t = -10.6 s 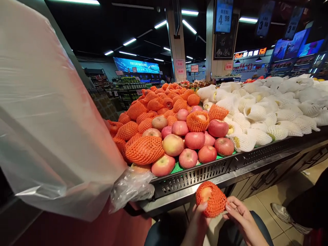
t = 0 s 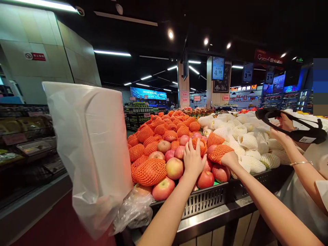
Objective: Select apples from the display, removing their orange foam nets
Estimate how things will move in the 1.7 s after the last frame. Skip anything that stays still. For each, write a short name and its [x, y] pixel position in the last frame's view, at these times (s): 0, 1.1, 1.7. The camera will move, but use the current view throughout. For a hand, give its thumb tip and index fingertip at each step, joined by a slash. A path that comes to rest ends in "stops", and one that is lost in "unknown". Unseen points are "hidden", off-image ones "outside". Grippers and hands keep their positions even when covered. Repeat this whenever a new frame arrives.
red apple in orange foam net: [220, 154] [244, 163] [238, 166]
apple wrapped in orange foam net: [215, 140] [217, 147] [216, 147]
left hand: [204, 154]/[198, 140] [217, 156]/[219, 147] [217, 165]/[219, 151]
right hand: [214, 155]/[219, 148] [236, 165]/[243, 153] [228, 167]/[239, 152]

